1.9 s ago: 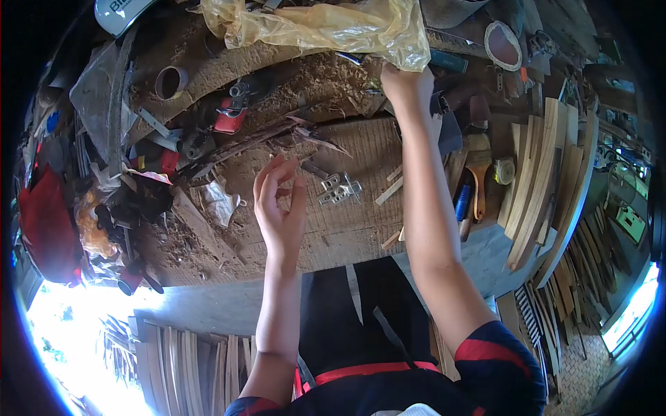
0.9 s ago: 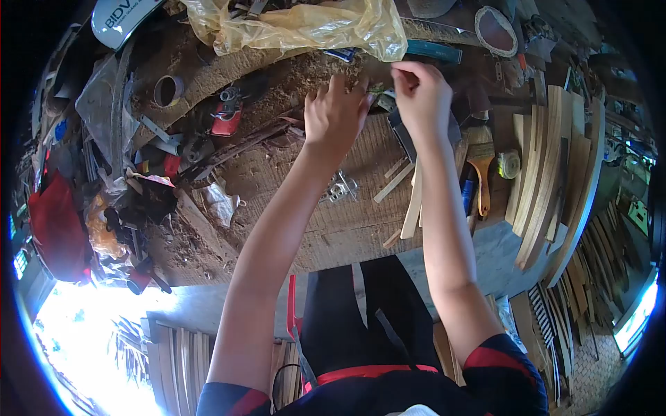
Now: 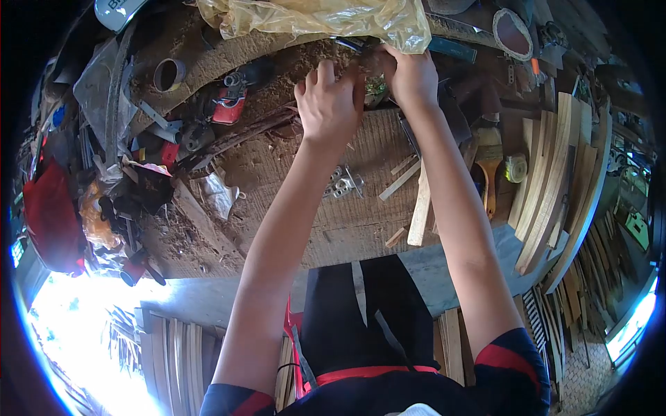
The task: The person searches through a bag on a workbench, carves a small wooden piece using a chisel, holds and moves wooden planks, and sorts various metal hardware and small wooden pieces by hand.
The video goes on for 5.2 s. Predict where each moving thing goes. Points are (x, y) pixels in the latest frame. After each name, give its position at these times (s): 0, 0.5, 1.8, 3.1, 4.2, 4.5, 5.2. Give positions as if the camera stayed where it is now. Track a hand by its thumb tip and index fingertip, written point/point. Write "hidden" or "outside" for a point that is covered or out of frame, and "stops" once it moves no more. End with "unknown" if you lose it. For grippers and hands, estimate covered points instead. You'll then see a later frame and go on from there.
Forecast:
left hand: (358, 82)/(358, 66) (350, 86)/(348, 76) (352, 92)/(349, 71) (365, 105)/(365, 85) (391, 71)/(392, 61) (390, 66)/(381, 63) outside
right hand: (383, 58)/(382, 45) (393, 53)/(399, 46) (371, 57)/(380, 49) (423, 88)/(431, 91) (436, 92)/(433, 84) (433, 81)/(431, 73) (418, 62)/(418, 62)

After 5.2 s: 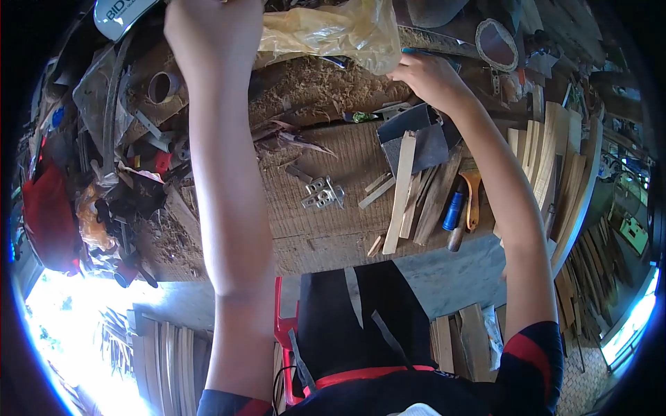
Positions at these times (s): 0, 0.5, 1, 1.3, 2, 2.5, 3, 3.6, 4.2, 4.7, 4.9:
long reddish-brown wood strip: (230, 148) (230, 148) (230, 148) (230, 148) (230, 148) (230, 148) (230, 148) (230, 148) (230, 148) (230, 148) (244, 153)
small metal latch plate: (393, 109) (393, 109) (393, 109) (393, 109) (393, 109) (393, 109) (393, 109) (393, 109) (381, 103) (329, 179) (330, 185)
curved dark gray sheet: (412, 138) (412, 138) (412, 138) (412, 138) (406, 147) (415, 147) (416, 162) (414, 156) stops
left hand: outside (375, 117)/(372, 108) (376, 95)/(377, 87) (372, 99)/(374, 89) (370, 90)/(372, 84) (308, 45)/(298, 46) (412, 91)/(407, 84) outside (315, 182)/(315, 176) (229, 168)/(222, 157) (244, 159)/(236, 141)
right hand: (400, 75)/(400, 76) outside (436, 102)/(447, 106) (411, 104)/(417, 97) (412, 116)/(412, 113) (410, 99)/(408, 96) (434, 136)/(431, 129) (422, 84)/(420, 80) (385, 92)/(387, 89) (320, 184)/(339, 168) (324, 195)/(338, 184)

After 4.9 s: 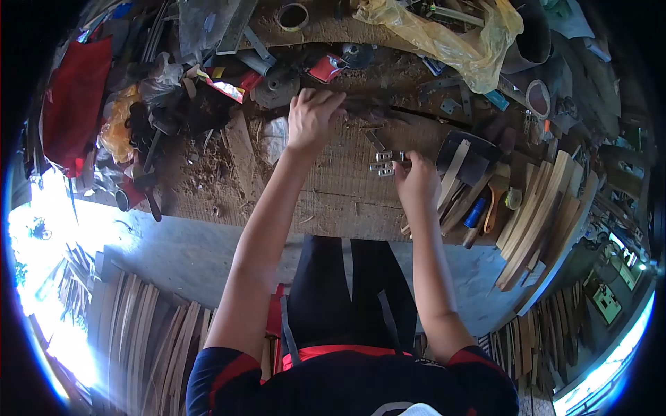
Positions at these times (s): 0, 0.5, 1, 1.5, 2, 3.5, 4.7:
dark metal horn: (356, 52) (356, 52) (356, 52) (358, 55) (361, 80) (321, 130) (315, 129)
long reddish-brown wood strip: (346, 104) (316, 120) (313, 120) (354, 109) stops
left hand: (339, 110)/(340, 92) (344, 125)/(348, 108) (344, 125)/(347, 108) (357, 62)/(343, 42) (353, 93)/(358, 77) (287, 162)/(290, 139) (293, 149)/(289, 135)
right hand: (394, 164)/(407, 159) (384, 80)/(394, 77) (379, 84)/(390, 81) outside (406, 74)/(400, 62) (380, 71)/(382, 71) (396, 69)/(401, 65)

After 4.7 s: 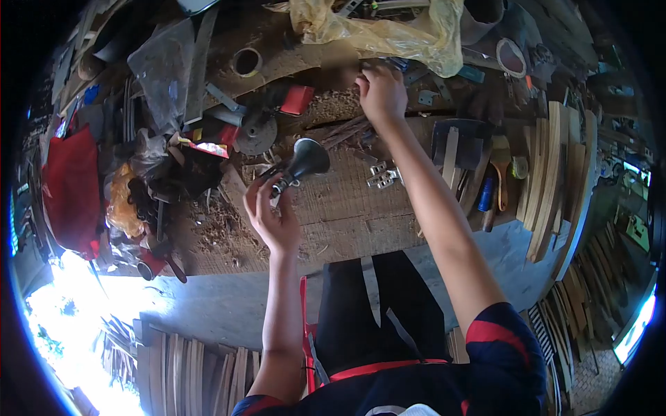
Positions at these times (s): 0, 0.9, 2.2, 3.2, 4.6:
dark metal horn: (302, 163) (359, 74) (285, 28) (247, 22) (247, 22)
long reddish-brown wood strip: (335, 135) (349, 136) (371, 178) stops
left hand: (285, 189)/(277, 178) (346, 146)/(339, 130) (274, 25)/(256, 17) (348, 255)/(357, 230) unknown
right hand: (361, 79)/(365, 74) (414, 165)/(419, 159) (431, 202)/(430, 206) (409, 268)/(419, 230) (461, 276)/(454, 262)

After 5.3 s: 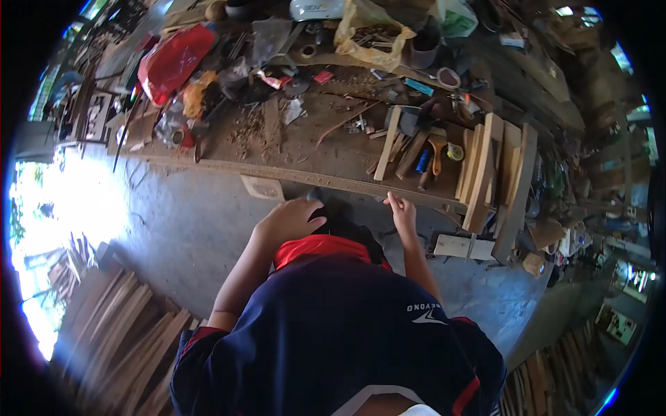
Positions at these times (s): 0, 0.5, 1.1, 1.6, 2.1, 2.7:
left hand: (321, 221)/(317, 207) (304, 205)/(301, 195) (282, 139)/(268, 140) (273, 150)/(269, 156) (294, 135)/(307, 143) (311, 164)/(335, 153)
right hand: (389, 195)/(389, 202) (381, 191)/(381, 206) (327, 199)/(336, 207) (340, 211)/(347, 217) (296, 148)/(304, 133) (331, 147)/(325, 125)

